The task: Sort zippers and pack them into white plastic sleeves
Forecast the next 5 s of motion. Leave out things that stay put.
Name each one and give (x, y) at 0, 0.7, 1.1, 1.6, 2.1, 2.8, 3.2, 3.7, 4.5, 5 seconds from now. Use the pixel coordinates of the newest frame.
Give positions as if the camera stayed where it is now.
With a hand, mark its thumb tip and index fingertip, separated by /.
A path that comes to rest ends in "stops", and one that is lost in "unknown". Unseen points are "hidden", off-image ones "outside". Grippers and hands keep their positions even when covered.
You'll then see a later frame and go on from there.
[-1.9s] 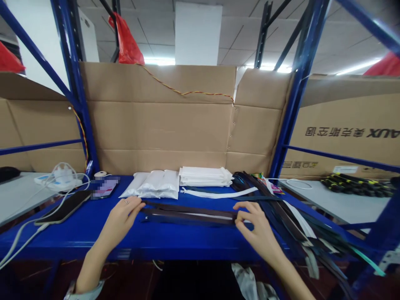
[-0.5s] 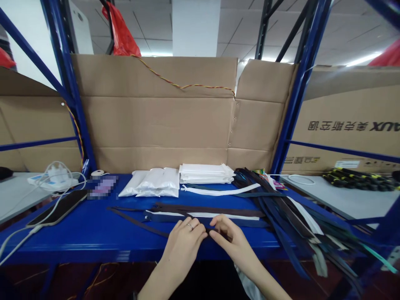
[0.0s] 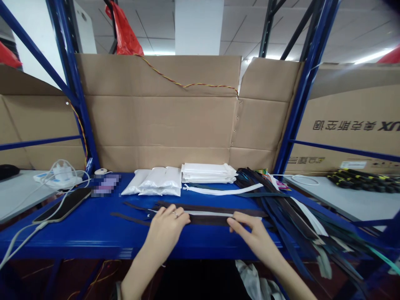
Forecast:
white zipper: (224, 192) (224, 192) (224, 192) (227, 195) (214, 212) (230, 220) (232, 221) (205, 212) (187, 220) (165, 222)
left hand: (187, 218)/(185, 223) (146, 210)/(144, 212) (152, 205)/(151, 207) (162, 209)/(162, 212) (207, 234)/(198, 226) (208, 230)/(207, 239) (210, 233)/(206, 242) (175, 207)/(171, 212) (164, 202)/(161, 200) (211, 235)/(211, 241)
right hand: (229, 219)/(234, 235) (268, 204)/(270, 199) (219, 192)/(215, 181) (204, 192)/(203, 195) (217, 208)/(215, 212) (209, 237)/(211, 250) (213, 237)/(220, 252) (242, 216)/(243, 224) (233, 213)/(240, 229) (215, 232)/(223, 245)

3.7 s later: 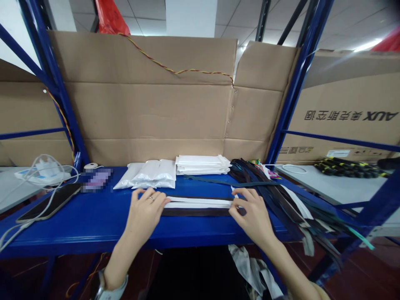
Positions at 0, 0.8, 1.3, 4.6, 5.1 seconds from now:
white zipper: (199, 203) (180, 212) (158, 215) (196, 212) (196, 212)
left hand: (168, 200)/(164, 205) (156, 195)/(154, 193) (204, 225)/(204, 231) (144, 203)/(144, 207) (152, 203)/(152, 209)
right hand: (234, 205)/(235, 213) (226, 203)/(232, 218) (208, 222)/(216, 233) unknown

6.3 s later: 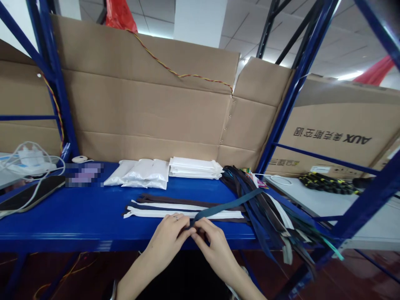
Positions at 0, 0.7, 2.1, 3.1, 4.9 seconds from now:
dark teal zipper: (225, 206) (232, 204) (178, 209) (150, 217) (183, 209)
left hand: (193, 228)/(187, 236) (194, 226)/(187, 233) (143, 193)/(138, 183) (189, 227)/(189, 231) unknown
right hand: (194, 233)/(194, 237) (202, 233)/(205, 238) (221, 212)/(228, 225) (197, 226)/(198, 226) (239, 205)/(239, 198)

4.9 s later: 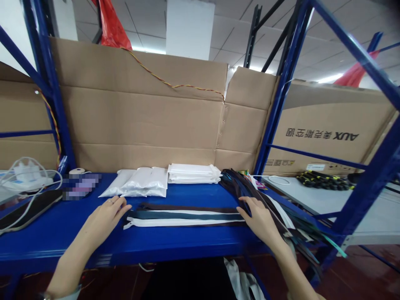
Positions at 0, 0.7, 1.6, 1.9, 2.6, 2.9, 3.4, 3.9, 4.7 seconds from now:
white zipper: (186, 223) (181, 212) hidden hidden hidden hidden hidden hidden hidden
bundle of brown, white and blue zippers: (186, 213) (183, 209) (183, 178) (181, 183) (181, 186) (179, 185) (193, 172) (196, 169) (194, 193)
white plastic sleeve: hidden hidden hidden hidden hidden hidden (179, 170) (172, 167) (154, 167)
right hand: (239, 208)/(239, 201) (201, 213)/(193, 199) (184, 174)/(182, 172) (179, 174)/(176, 175) (177, 195)/(176, 192) (181, 190)/(180, 186) (194, 176)/(198, 174) (188, 170)/(194, 176) (186, 200)/(189, 203)

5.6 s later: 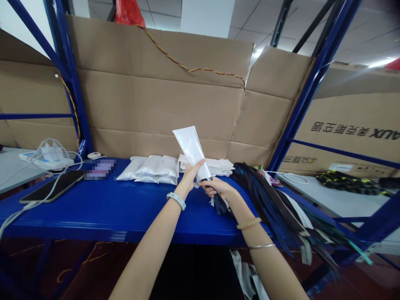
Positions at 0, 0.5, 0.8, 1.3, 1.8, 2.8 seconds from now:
bundle of brown, white and blue zippers: (214, 192) (202, 176) (203, 174) (205, 171) (210, 172) hidden
white plastic sleeve: (193, 152) (169, 148) (173, 151) (174, 158) (184, 161) (190, 160)
left hand: (204, 161)/(202, 159) (185, 153)/(182, 153) (190, 156)/(186, 156) (189, 157)/(182, 157) (196, 159)/(195, 160) (207, 164)/(203, 162)
right hand: (199, 184)/(205, 185) (200, 189)/(201, 186) (202, 178)/(204, 179) (204, 175)/(207, 165) (206, 173)/(207, 171) (208, 170)/(208, 170)

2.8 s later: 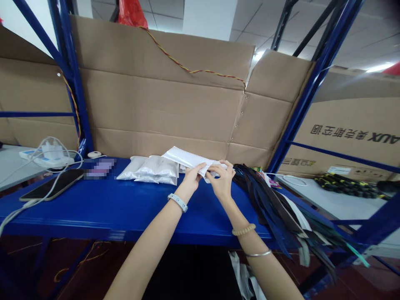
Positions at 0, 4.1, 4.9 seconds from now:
white plastic sleeve: (191, 160) (143, 159) (138, 160)
bunch of dark navy zippers: (266, 202) (270, 190) (257, 162)
left hand: (207, 165)/(203, 163) (138, 171)/(145, 161) (215, 176)/(220, 181)
right hand: (208, 170)/(209, 171) (259, 175)/(261, 176) (252, 155)/(255, 156)

